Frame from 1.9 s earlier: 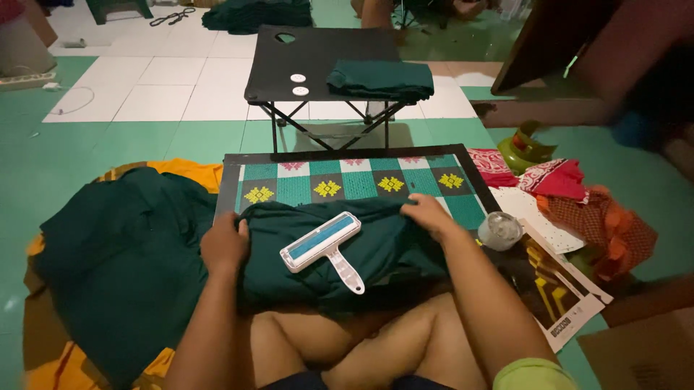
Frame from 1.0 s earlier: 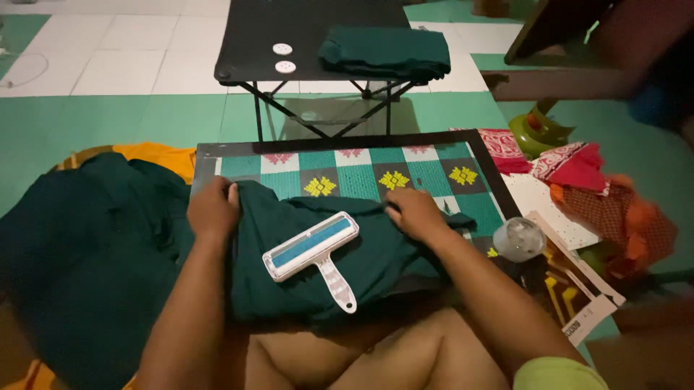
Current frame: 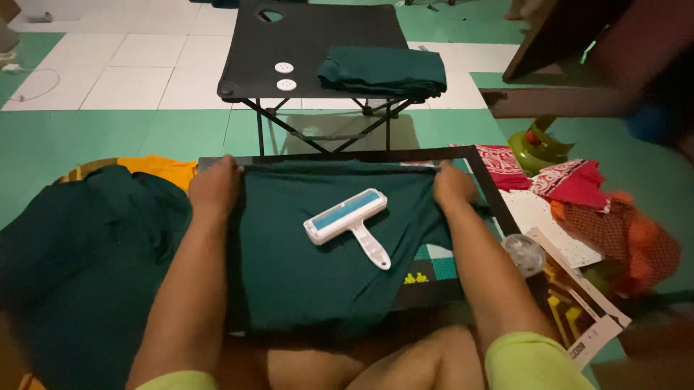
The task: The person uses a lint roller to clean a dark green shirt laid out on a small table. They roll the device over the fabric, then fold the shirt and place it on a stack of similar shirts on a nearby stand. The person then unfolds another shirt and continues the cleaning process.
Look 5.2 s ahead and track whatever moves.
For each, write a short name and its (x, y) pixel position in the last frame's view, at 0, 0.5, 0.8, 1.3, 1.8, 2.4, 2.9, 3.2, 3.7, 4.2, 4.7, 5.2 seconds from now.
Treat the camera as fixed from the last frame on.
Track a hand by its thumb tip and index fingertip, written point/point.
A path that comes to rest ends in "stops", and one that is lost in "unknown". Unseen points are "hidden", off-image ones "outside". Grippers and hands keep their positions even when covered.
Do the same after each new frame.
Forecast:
dark green shirt: (320, 255) (318, 250) (320, 250) (319, 246) (325, 246) (320, 249) (324, 251) (324, 258) (328, 260) (330, 251) (326, 241) (324, 239)
left hand: (239, 170)/(229, 173) (248, 182)/(224, 169) (199, 217)/(181, 214) (191, 201)/(180, 207) (318, 281)/(314, 254) (279, 329)/(265, 337) (245, 327)/(237, 348) (177, 310)/(191, 315) (243, 257)/(230, 241) (248, 184)/(232, 171) (229, 158)/(225, 157) (229, 149)/(222, 156)
right hand: (442, 175)/(441, 176) (440, 181)/(442, 174) (478, 183)/(480, 181) (482, 166)/(481, 167) (409, 237)/(409, 229) (379, 276)/(395, 279) (436, 247)/(434, 249) (457, 251)/(459, 244) (420, 231)/(417, 227) (394, 171)/(394, 158) (403, 160)/(406, 158) (405, 151)/(407, 152)

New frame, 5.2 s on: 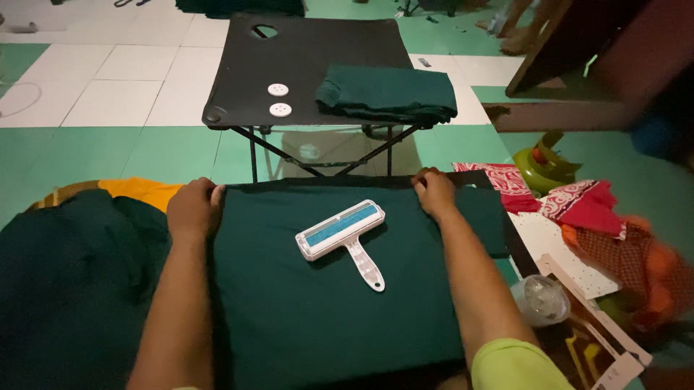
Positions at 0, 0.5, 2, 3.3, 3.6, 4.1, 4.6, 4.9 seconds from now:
dark green shirt: (327, 282) (333, 280) (332, 283) (338, 295) (338, 295) (340, 279) (336, 276) (320, 277)
white lint roller: (343, 233) (343, 233) (343, 233) (347, 226) (343, 226) (375, 236) (375, 235) (400, 209)
left hand: (222, 183)/(215, 190) (224, 186)/(213, 194) (223, 186)/(214, 192) (329, 265)/(308, 235) (332, 263)/(309, 238) (347, 285)/(333, 251) (338, 288)/(321, 252) (395, 266)/(380, 238)
right hand: (415, 180)/(417, 180) (464, 183)/(473, 185) (418, 198)/(436, 182) (368, 268)/(376, 246) (375, 268)/(374, 242) (437, 227)/(427, 236) (431, 221)/(415, 237) (442, 185)/(436, 200)

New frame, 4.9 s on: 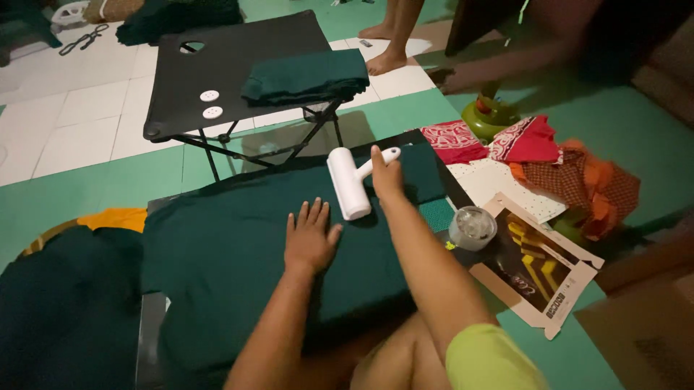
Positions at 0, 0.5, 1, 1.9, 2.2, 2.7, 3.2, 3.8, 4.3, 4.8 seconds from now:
dark green shirt: (280, 251) (278, 246) (282, 243) (283, 243) (282, 245) (284, 245) (283, 243) (272, 252) (295, 252) (289, 253)
white lint roller: (352, 181) (416, 161) (401, 168) (426, 165) (415, 158) (451, 167) (416, 167) (370, 179) (366, 204) (326, 189)
left hand: (341, 226)/(327, 207) (342, 225)/(326, 206) (352, 177)/(340, 160) (355, 178)/(341, 160) (355, 178)/(340, 160) (356, 179)/(341, 161) (356, 179)/(341, 161) (342, 185)/(340, 170) (298, 191)/(281, 175) (298, 199)/(281, 178)
right hand: (374, 149)/(374, 164) (428, 130)/(434, 136) (414, 141)/(421, 146) (445, 138)/(452, 146) (442, 133)/(444, 140) (470, 140)/(477, 147) (431, 140)/(440, 144) (411, 167)/(406, 182) (401, 182)/(399, 194) (346, 159)/(347, 172)

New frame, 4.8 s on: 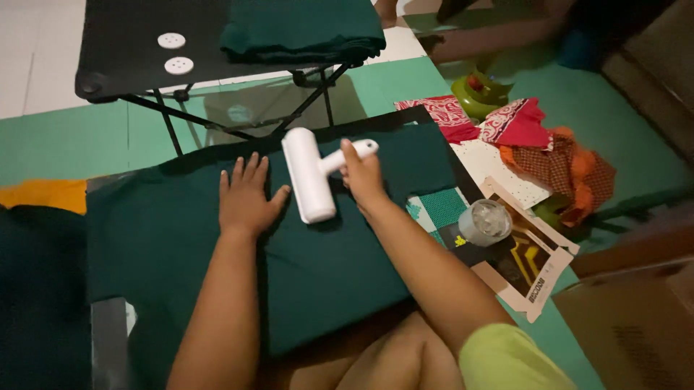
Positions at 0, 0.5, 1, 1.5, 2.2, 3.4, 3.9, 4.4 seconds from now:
dark green shirt: (276, 251) (267, 249) (272, 252) (272, 245) (280, 252) (284, 275) (295, 262) (300, 258)
white lint roller: (314, 173) (399, 151) (335, 179) (313, 217) (326, 229) (320, 249) (393, 208) (391, 228)
left hand: (288, 190)/(266, 162) (289, 189)/(263, 161) (270, 186)/(262, 162) (270, 183)/(263, 160) (272, 180)/(269, 161) (285, 241)/(268, 215) stops
right hand: (345, 143)/(344, 157) (424, 119)/(426, 129) (359, 146)/(362, 158) (340, 182)/(342, 197) (350, 194)/(352, 212) (339, 214)/(341, 219) (429, 186)/(429, 190) (411, 197)/(416, 201)

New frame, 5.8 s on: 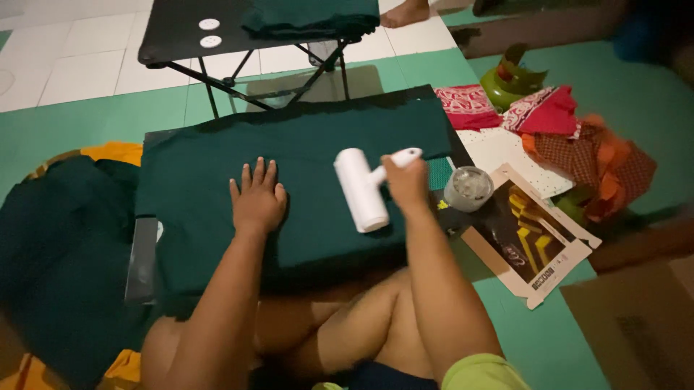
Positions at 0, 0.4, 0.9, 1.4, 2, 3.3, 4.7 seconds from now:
white lint roller: (365, 187) (330, 191) (385, 181) (361, 188) (342, 194) (332, 193) (339, 187)
right hand: (386, 161)/(390, 166) (354, 165)/(357, 170) (406, 154)/(413, 156) (380, 162)/(385, 165) (363, 166)/(364, 169) (353, 166)/(355, 172) (369, 159)/(370, 163)

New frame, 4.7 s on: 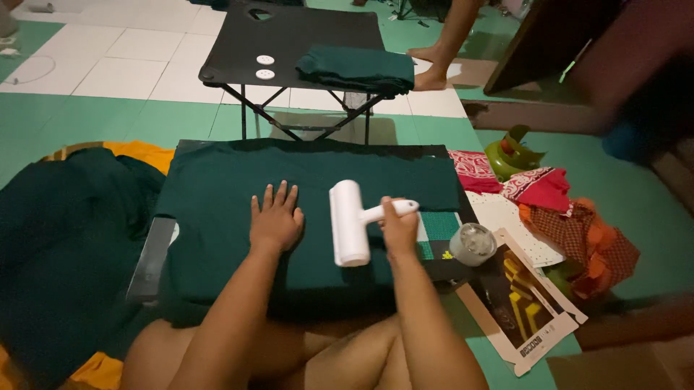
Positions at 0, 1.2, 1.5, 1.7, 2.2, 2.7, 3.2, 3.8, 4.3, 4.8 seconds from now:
white lint roller: (354, 222) (385, 227) (343, 231) (367, 228) (343, 232) (347, 223) (384, 226) (389, 223) (373, 229) (351, 232)
right hand: (386, 201)/(386, 205) (408, 205)/(410, 207) (364, 207)/(365, 212) (390, 205)/(392, 208) (367, 206)/(368, 212) (374, 204)/(375, 208) (408, 202)/(407, 206) (414, 201)/(416, 207) (398, 206)/(401, 208) (374, 210)/(375, 214)

